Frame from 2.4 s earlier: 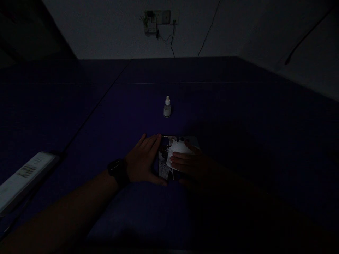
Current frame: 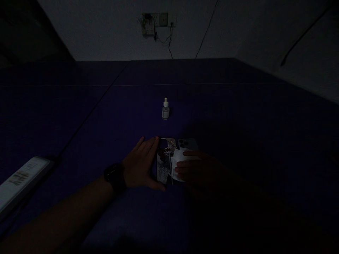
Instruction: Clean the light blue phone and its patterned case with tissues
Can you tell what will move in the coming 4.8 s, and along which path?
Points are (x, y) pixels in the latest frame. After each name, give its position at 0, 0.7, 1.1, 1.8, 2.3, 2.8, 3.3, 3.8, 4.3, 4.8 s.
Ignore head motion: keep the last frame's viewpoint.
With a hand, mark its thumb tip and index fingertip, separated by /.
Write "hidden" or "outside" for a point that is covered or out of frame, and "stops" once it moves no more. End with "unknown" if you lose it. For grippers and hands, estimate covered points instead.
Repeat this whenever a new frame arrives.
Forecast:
white tissue: (182, 162) (180, 166) (176, 171) (180, 167) (171, 168) (170, 169) (170, 168) (170, 166) (169, 164) (168, 160)
right hand: (184, 186)/(176, 181) (183, 192)/(172, 185) (182, 197)/(170, 189) (183, 191)/(175, 185) (175, 211)/(160, 187) (178, 208)/(163, 188) (179, 202)/(164, 184) (180, 201)/(164, 181) (179, 202)/(164, 178) (169, 197)/(158, 170)

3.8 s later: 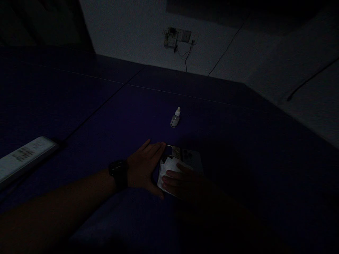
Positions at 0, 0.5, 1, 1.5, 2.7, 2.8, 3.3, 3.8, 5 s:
white tissue: (172, 174) (171, 171) (171, 167) (170, 171) (179, 178) (182, 173) (184, 170) (177, 167) (185, 151)
right hand: (176, 212)/(163, 188) (176, 213)/(164, 184) (167, 205)/(159, 176) (167, 205)/(159, 181) (184, 205)/(173, 193) (185, 199)/(173, 189) (185, 197)/(173, 182) (177, 193)/(168, 175) (178, 170)/(173, 152)

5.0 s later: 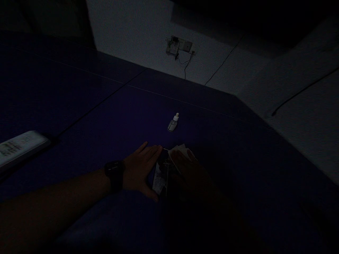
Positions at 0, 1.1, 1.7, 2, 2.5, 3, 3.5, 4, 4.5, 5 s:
white tissue: (181, 155) (173, 164) (168, 165) (166, 166) (170, 170) (166, 175) (165, 179) (165, 182) (167, 182) (208, 161)
left hand: (159, 204)/(166, 148) (159, 202)/(166, 149) (158, 203)/(166, 149) (158, 203)/(166, 150) (159, 203)/(166, 149) (159, 204)/(166, 150) (157, 204)/(166, 149) (155, 201)/(166, 149) (153, 200)/(165, 148) (152, 201)/(165, 148)
right hand: (173, 174)/(169, 156) (166, 192)/(159, 167) (161, 200)/(156, 173) (162, 201)/(155, 176) (165, 196)/(157, 183) (163, 207)/(156, 185) (165, 214)/(154, 196) (163, 209)/(154, 202) (167, 208)/(159, 203) (219, 160)/(209, 155)

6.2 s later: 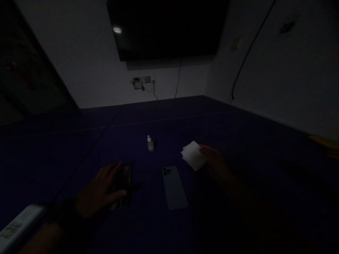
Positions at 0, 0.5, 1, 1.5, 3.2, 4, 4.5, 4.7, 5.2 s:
white tissue: (194, 155) (195, 156) (196, 156) (196, 157) (192, 161) (189, 161) (184, 164) (179, 169) (177, 170)
light blue phone: (174, 187) (178, 188) (171, 187) (168, 184) (166, 183) (173, 193) (174, 192) (175, 194) (175, 196)
left hand: (126, 191)/(124, 166) (193, 178)/(173, 164) (181, 176)/(173, 166) (161, 163)/(169, 160) (159, 161)/(163, 165) (173, 188)/(162, 167) (170, 232)/(162, 168) (171, 228)/(163, 167) (174, 226)/(165, 170)
right hand: (199, 149)/(195, 147) (200, 151)/(196, 148) (202, 150)/(197, 147) (201, 151)/(196, 148) (196, 154)/(191, 152) (194, 153)/(189, 152) (185, 167)/(179, 164) (181, 182)/(168, 174) (186, 187)/(169, 178)

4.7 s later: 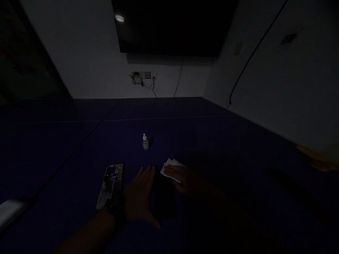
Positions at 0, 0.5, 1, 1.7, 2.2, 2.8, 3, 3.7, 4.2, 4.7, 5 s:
white tissue: (172, 169) (170, 170) (172, 172) (170, 173) (169, 169) (163, 177) (167, 168) (164, 174) (161, 186) (162, 185) (166, 187)
light blue phone: (166, 194) (165, 196) (165, 195) (164, 195) (164, 194) (164, 196) (164, 194) (162, 196) stops
right hand: (173, 183)/(160, 174) (177, 188)/(162, 178) (178, 186)/(163, 181) (176, 185)/(162, 184) (173, 185)/(160, 178) (168, 192)/(154, 189) (169, 185)/(155, 177) (168, 197)/(153, 184) (167, 203)/(155, 196) (173, 196)/(161, 185) (166, 185)/(165, 171)

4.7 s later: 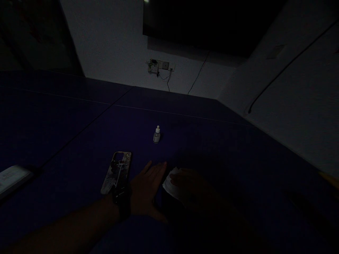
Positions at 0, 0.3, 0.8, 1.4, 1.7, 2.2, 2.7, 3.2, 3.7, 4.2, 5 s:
white tissue: (172, 183) (173, 186) (181, 184) (181, 190) (184, 194) (183, 193) (180, 185) (179, 186) (177, 184) (176, 180) (174, 189)
right hand: (182, 197)/(170, 183) (174, 184)/(174, 169) (179, 180)/(181, 175) (174, 178)/(179, 180) (175, 183)/(181, 182) (174, 183)/(182, 182) (175, 175)/(181, 176) (185, 185)/(176, 179) (172, 174)/(175, 163) (181, 210)/(172, 181) (179, 217)/(169, 186)

